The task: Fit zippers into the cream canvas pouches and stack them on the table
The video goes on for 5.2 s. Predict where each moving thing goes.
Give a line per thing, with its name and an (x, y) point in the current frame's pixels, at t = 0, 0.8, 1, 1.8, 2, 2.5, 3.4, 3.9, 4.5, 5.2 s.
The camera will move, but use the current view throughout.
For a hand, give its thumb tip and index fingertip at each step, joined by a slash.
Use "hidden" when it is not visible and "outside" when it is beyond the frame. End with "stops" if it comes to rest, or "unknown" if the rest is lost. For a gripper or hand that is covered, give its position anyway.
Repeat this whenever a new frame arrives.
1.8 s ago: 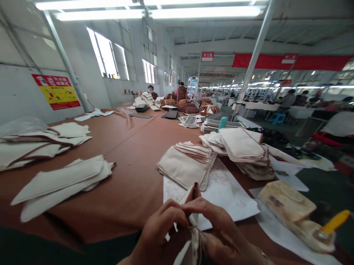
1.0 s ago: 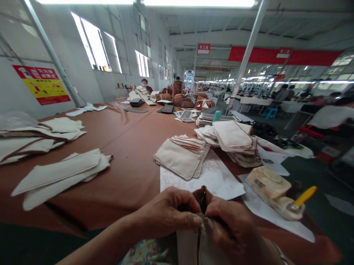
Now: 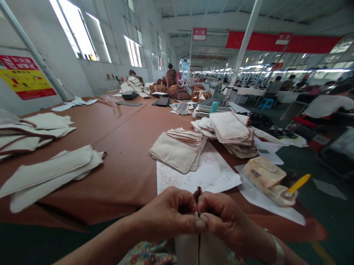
cream canvas pouch with brown trim: (198, 244) (201, 243) (201, 242) (200, 245) (200, 248) (199, 252) (208, 241) (205, 240) (203, 239) (201, 242)
left hand: (205, 228)/(196, 223) (198, 216)/(195, 232) (200, 216)/(189, 233) (203, 227)/(198, 234) (198, 231)/(198, 234) (206, 224)/(196, 234) (198, 227)/(195, 214) (193, 218)/(194, 221) (192, 209)/(194, 217) (192, 211)/(195, 216)
right hand: (199, 220)/(207, 226) (208, 215)/(203, 222) (207, 212)/(203, 223) (202, 221)/(200, 223) (208, 227)/(199, 230) (215, 231)/(204, 228) (208, 212)/(211, 226) (204, 212)/(201, 221) (202, 216)/(204, 229) (198, 219)/(201, 227)

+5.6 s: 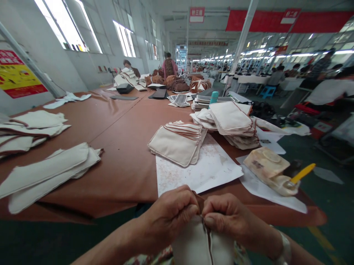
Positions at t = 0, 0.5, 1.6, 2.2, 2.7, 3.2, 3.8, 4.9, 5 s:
cream canvas pouch with brown trim: (204, 243) (207, 247) (208, 263) (210, 253) (208, 234) (193, 230) (195, 235) (208, 242) (210, 241)
left hand: (197, 210)/(196, 222) (198, 220)/(199, 229) (210, 239)/(199, 243) (214, 232)/(201, 238) (188, 227)/(172, 226) (163, 210)/(154, 211) (193, 220)/(186, 207) (206, 215)/(201, 223) (205, 213)/(199, 221)
right hand: (207, 220)/(211, 230) (207, 225)/(210, 231) (217, 237)/(212, 235) (212, 223)/(223, 231) (226, 204)/(227, 213) (222, 208)/(216, 209) (199, 212)/(210, 216) (202, 214)/(209, 216) (203, 210)/(209, 218)

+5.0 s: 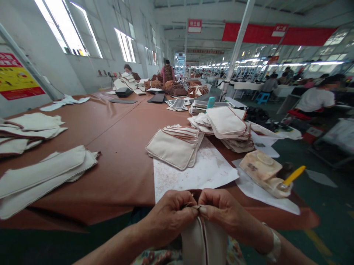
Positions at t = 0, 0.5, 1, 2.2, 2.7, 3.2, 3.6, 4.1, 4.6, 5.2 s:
cream canvas pouch with brown trim: (204, 239) (201, 239) (198, 239) (193, 240) (188, 243) (188, 246) (189, 242) (192, 248) (197, 246) (198, 241)
left hand: (200, 211)/(194, 220) (200, 211)/(195, 220) (202, 203)/(198, 215) (203, 220)/(195, 225) (200, 220)/(197, 227) (204, 225)/(199, 232) (203, 224)/(198, 235) (197, 223)/(190, 233) (199, 233)/(190, 227) (189, 216)/(192, 214)
right hand: (197, 209)/(204, 217) (199, 209)/(201, 214) (209, 215)/(204, 222) (218, 213)/(211, 208) (210, 224)/(201, 220) (209, 225)/(203, 232) (219, 211)/(210, 207) (201, 221)/(209, 229) (202, 220)/(206, 229) (203, 210)/(207, 221)

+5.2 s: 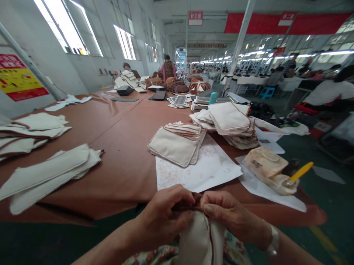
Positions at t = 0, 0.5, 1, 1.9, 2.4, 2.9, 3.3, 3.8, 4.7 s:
cream canvas pouch with brown trim: (201, 237) (203, 238) (205, 244) (199, 245) (188, 192) (234, 115) stops
fanned stack of cream pouches: (176, 144) (176, 144) (176, 144) (176, 144) (176, 144) (176, 144) (176, 144) (173, 144) (181, 164)
left hand: (192, 213)/(194, 212) (190, 217)/(189, 222) (191, 227)/(197, 222) (202, 227)/(194, 236) unknown
right hand: (205, 208)/(210, 219) (202, 210)/(203, 222) (208, 225)/(208, 230) (206, 219)/(208, 224) (201, 189)/(203, 187) (230, 131)/(228, 134) (203, 134)/(202, 136) (192, 126)/(190, 127) (205, 169)/(209, 161)

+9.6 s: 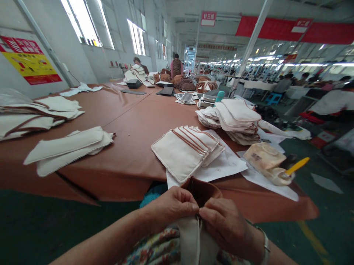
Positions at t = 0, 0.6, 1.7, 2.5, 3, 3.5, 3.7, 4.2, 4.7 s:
cream canvas pouch with brown trim: (198, 234) (201, 248) (200, 253) (205, 258) (203, 262) (204, 256) (201, 249) (172, 250) (165, 261)
left hand: (203, 209)/(196, 215) (199, 224)/(197, 231) (187, 224)/(194, 227) (189, 241)/(189, 242) (202, 234)/(185, 243) (186, 245)/(182, 239) (170, 233)/(161, 232) (145, 229)/(143, 219) (172, 242)/(172, 213)
right hand: (207, 219)/(200, 219) (204, 229)/(211, 240) (202, 222)/(197, 232) (203, 232)/(204, 239) (204, 237)/(205, 245) (206, 233)/(210, 241) (214, 220)/(216, 226) (203, 212)/(208, 217) (178, 235)/(187, 224)

